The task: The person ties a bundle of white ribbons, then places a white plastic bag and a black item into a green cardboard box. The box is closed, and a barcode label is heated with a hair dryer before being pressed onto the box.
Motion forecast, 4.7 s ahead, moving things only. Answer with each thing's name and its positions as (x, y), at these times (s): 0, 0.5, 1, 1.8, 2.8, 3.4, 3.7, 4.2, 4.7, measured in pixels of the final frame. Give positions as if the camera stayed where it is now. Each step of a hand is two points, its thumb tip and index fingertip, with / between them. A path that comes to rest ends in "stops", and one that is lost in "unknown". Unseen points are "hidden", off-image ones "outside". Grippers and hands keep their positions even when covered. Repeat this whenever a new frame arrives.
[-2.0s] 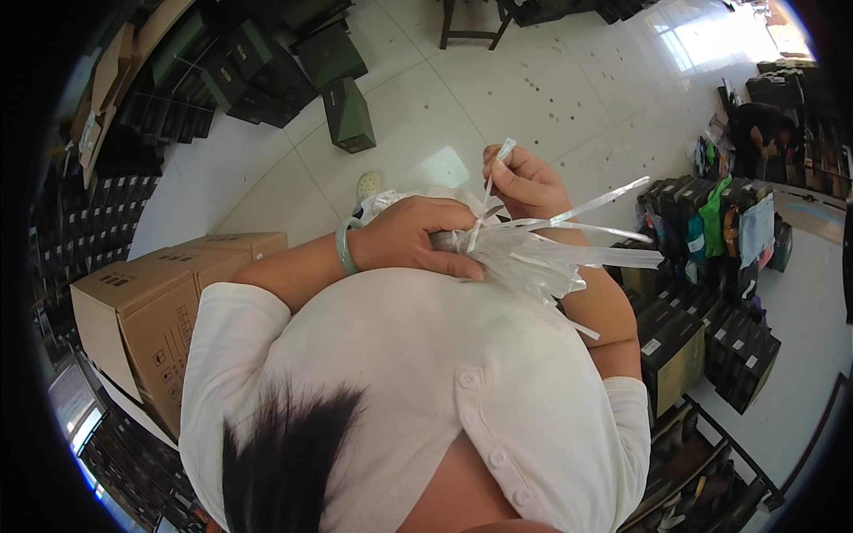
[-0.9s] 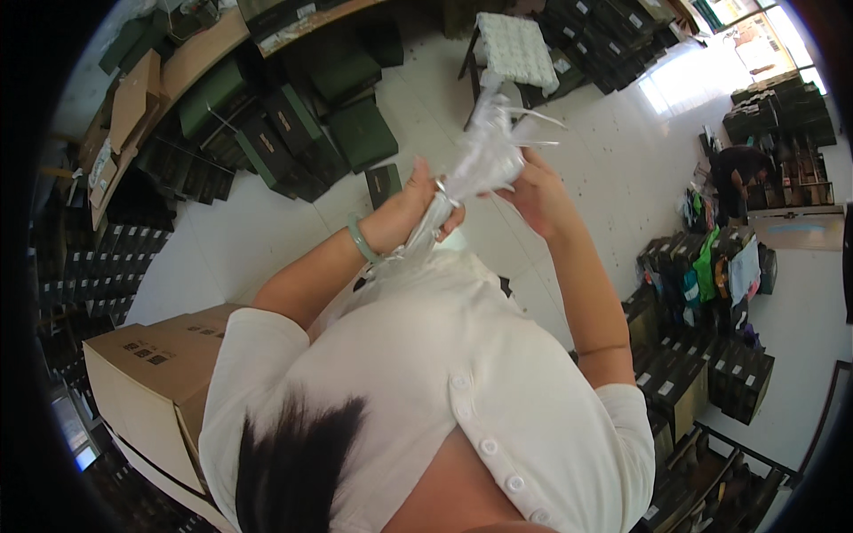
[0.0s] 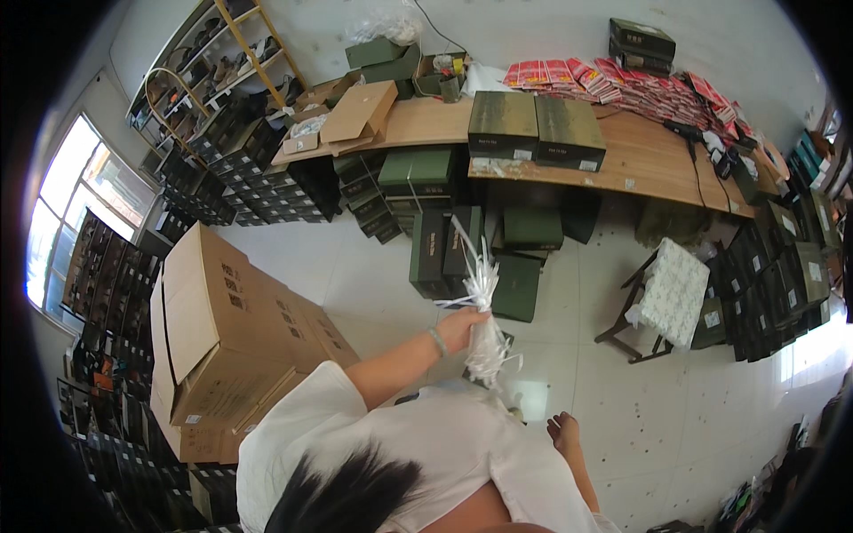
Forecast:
bundle of white ribbons: (482, 314) (451, 180) (435, 45) hidden hidden hidden hidden hidden hidden
left hand: (483, 312)/(491, 314) (449, 162)/(455, 166) (457, 156)/(459, 161) (301, 164)/(323, 143) (588, 330)/(600, 345) (521, 308)/(516, 314) (553, 278)/(551, 278) (497, 389)/(490, 386) (543, 339)/(543, 338)
right hand: (561, 410)/(560, 408) (545, 370)/(548, 369) (526, 355)/(526, 356) (541, 411)/(543, 410) (547, 476)/(547, 476) (631, 443)/(628, 447) (678, 360)/(677, 361) (692, 358)/(689, 361) (690, 286)/(690, 284)

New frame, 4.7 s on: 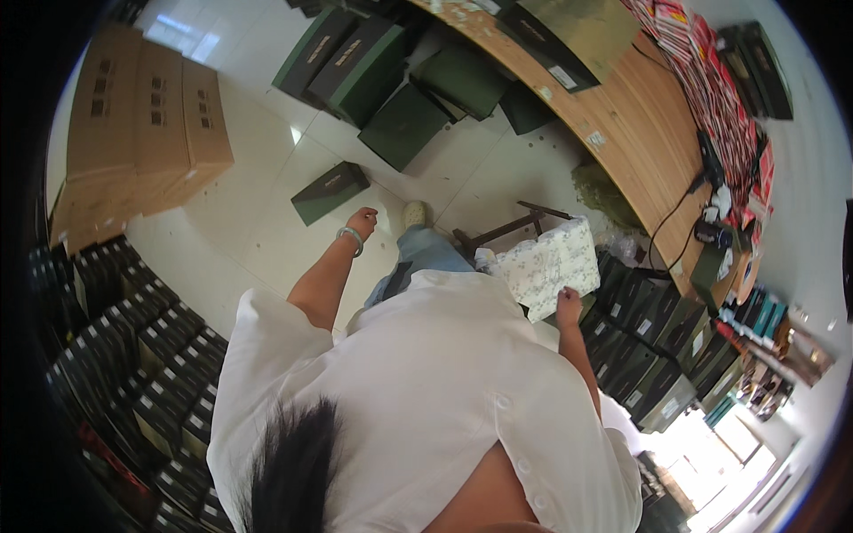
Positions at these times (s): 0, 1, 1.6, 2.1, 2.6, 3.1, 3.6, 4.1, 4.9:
wooden stool with floral cushion: (544, 266) (593, 189) (591, 206) stops
green shoebox with landscape lid: (526, 109) (526, 109) (526, 109) (526, 109) (522, 107) (541, 106) (544, 112) (497, 151) (457, 115)
left hand: (372, 216)/(375, 213) (359, 224)/(361, 222) (442, 258)/(431, 252) (447, 259)/(444, 254) (446, 254)/(444, 250) (449, 245)/(447, 239) (455, 249)/(451, 246) (453, 245)/(442, 236) (444, 197)/(387, 133)
right hand: (559, 291)/(564, 287) (591, 212)/(595, 204) (525, 162)/(526, 159) (521, 124)/(532, 114) (506, 134)/(512, 126) (524, 120)/(529, 117) (557, 135)/(562, 135) (552, 148)/(553, 151) (500, 67)/(502, 75)

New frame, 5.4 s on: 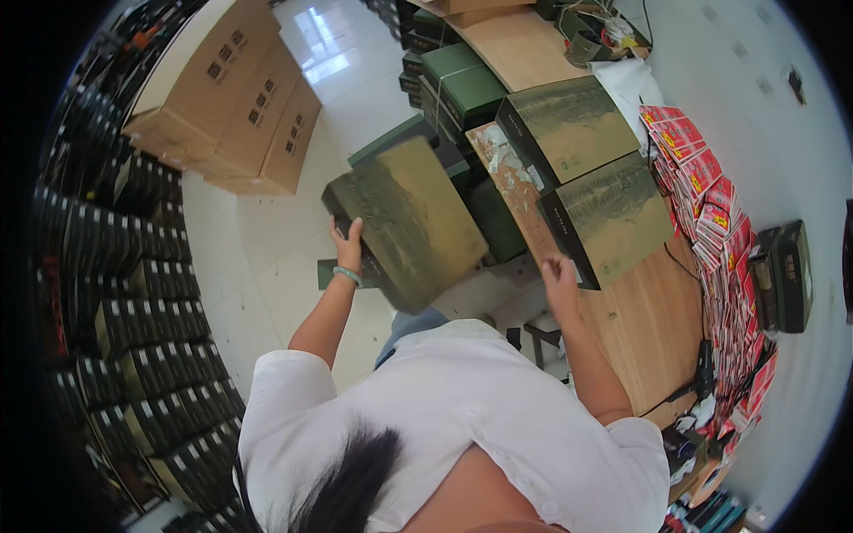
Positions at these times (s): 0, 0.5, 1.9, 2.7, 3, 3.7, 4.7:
green shoebox with landscape lid: (405, 224) (397, 146) (432, 176) stops
green shoebox with gold lettering: hidden hidden (514, 229) (518, 277) (481, 288) (574, 235) (664, 325)
small green shoebox with gold lettering: hidden hidden (485, 235) (483, 278) hidden hidden (653, 273)
left hand: (357, 219)/(336, 217) (362, 167)/(354, 191) (497, 252)/(494, 254) (479, 287)/(483, 297) (431, 305)/(443, 316) (484, 280)/(519, 290) (664, 310)/(648, 293)
right hand: (544, 264)/(546, 258) (512, 371)/(515, 370) (547, 242)/(544, 243) (535, 300)/(526, 302) (508, 320)/(499, 324) (645, 310)/(621, 289) (650, 375)/(635, 367)

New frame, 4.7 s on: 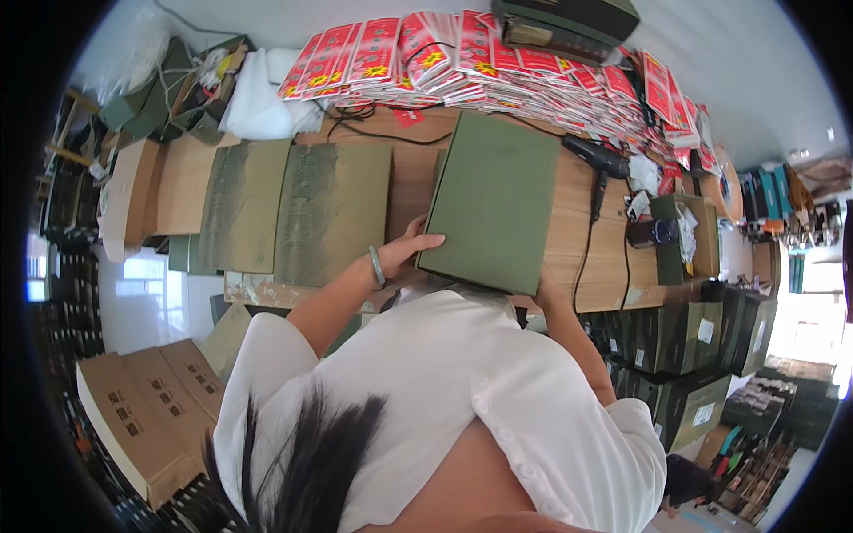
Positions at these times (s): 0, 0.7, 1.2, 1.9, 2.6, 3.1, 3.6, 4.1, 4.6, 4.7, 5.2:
green shoebox with gold lettering: (492, 203) (334, 204) (325, 216) (325, 216) (326, 219) (326, 216) (329, 215) (337, 216) (323, 214) (325, 214) (369, 198)
small green shoebox with gold lettering: (439, 173) (483, 198) (477, 195) (387, 28) (331, 65) stops
green shoebox with white shipping label: (566, 16) (566, 16) (566, 16) (566, 16) outside (564, 111) (529, 209) (522, 185) (543, 189) (552, 193) (575, 192)
left hand: (440, 236)/(431, 219) (307, 271)/(315, 261) (464, 242)/(434, 208) (391, 84)/(352, 67) (360, 238)/(342, 218) (365, 230)/(343, 212) (362, 225)/(344, 205) (359, 238)/(350, 215) (334, 262)/(286, 253) (332, 261)/(279, 257) (376, 242)/(325, 234)
right hand: (533, 251)/(519, 252) (531, 248)/(511, 250) (528, 248)/(507, 250) (505, 66)/(490, 68) outside/(572, 16) (597, 145)/(582, 141) (559, 232)/(548, 235) (570, 179)/(590, 163) (591, 219)/(594, 228) (601, 225)/(606, 231) (513, 219)/(512, 200)

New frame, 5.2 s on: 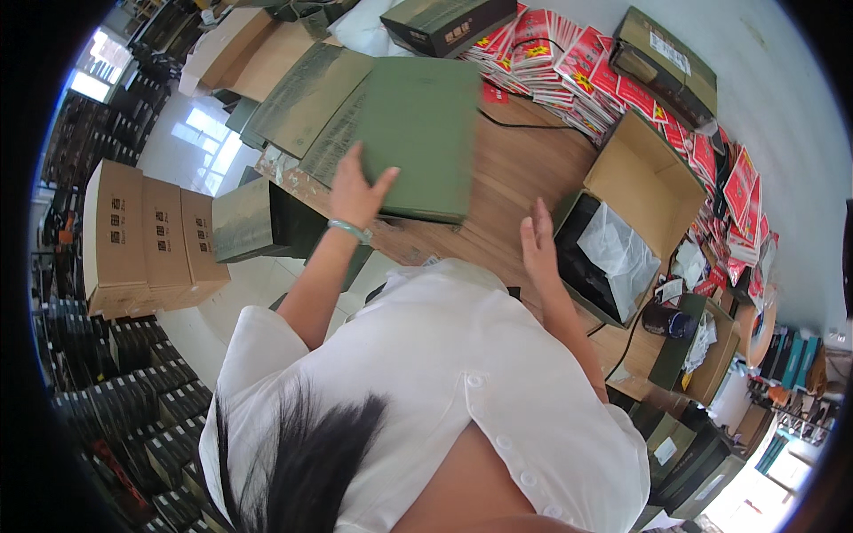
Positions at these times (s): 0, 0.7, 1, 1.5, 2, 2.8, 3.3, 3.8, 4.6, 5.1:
green shoebox with gold lettering: (416, 139) (493, 171) (491, 170) (487, 162) (487, 162) (487, 162) (487, 162) (487, 162) (480, 162) (472, 145)
green shoebox with landscape lid: (307, 99) (307, 99) (307, 99) (307, 99) (320, 111) (322, 106) (298, 103) (262, 74) (264, 67) (264, 67)
green shoebox with landscape lid: (337, 140) (337, 140) (337, 140) (337, 140) (342, 124) (377, 136) (346, 115) (333, 84) stops
left hand: (397, 173)/(358, 145) (338, 153)/(322, 140) (287, 159)/(268, 165) (249, 167)/(262, 178) (267, 132)/(278, 139) (289, 109)/(304, 123) (234, 126)/(246, 127) (245, 108)/(230, 122) (434, 166)/(431, 153) (428, 181)/(425, 129)
right hand: (536, 221)/(546, 206) (499, 230)/(521, 205) (499, 212)/(524, 193) (398, 226)/(416, 216) (406, 193)/(416, 206) (419, 199)/(428, 212) (371, 158)/(389, 175) (357, 135)/(374, 142) (508, 227)/(508, 234) (515, 226)/(520, 226)

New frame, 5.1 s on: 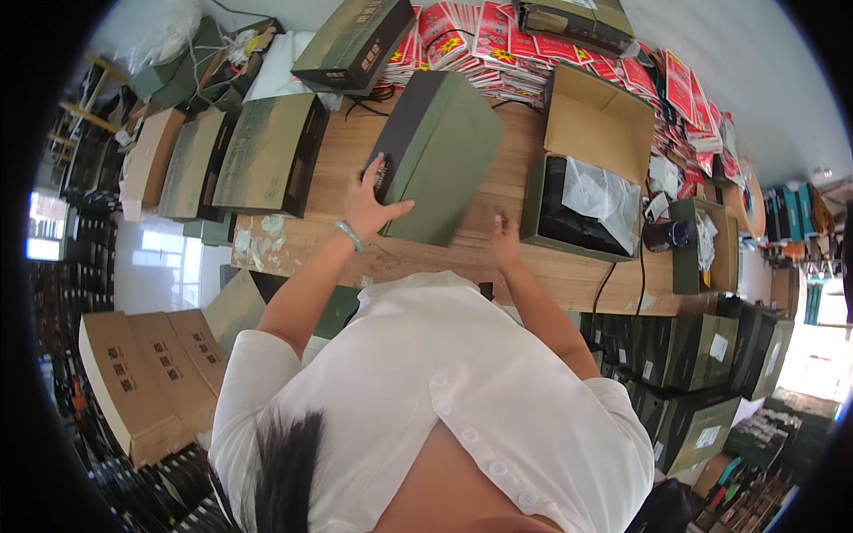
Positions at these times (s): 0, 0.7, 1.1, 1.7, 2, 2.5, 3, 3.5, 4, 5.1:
green shoebox with gold lettering: (435, 157) (409, 206) (410, 210) (397, 209) (402, 188) (413, 201) (421, 194) (427, 181) stops
thin white bag: (602, 199) (602, 199) (602, 199) (602, 199) (602, 199) (602, 199) (602, 197) (630, 170) (694, 112) (537, 133)
left hand: (406, 207)/(382, 159) (326, 232)/(325, 228) (328, 227)/(345, 235) (334, 227)/(335, 221) (332, 240)/(330, 225) (336, 251)/(339, 234) (346, 245)/(344, 230) (429, 221)/(421, 189) (488, 215)/(459, 172) (407, 82)/(420, 69)
right hand: (499, 214)/(502, 212) (492, 218)/(479, 223) (491, 226)/(476, 231) (512, 200)/(486, 195) (439, 146)/(460, 123) (444, 174)/(456, 162) (591, 220)/(596, 205) (645, 134)/(644, 127) (743, 9)/outside (568, 164)/(545, 158)

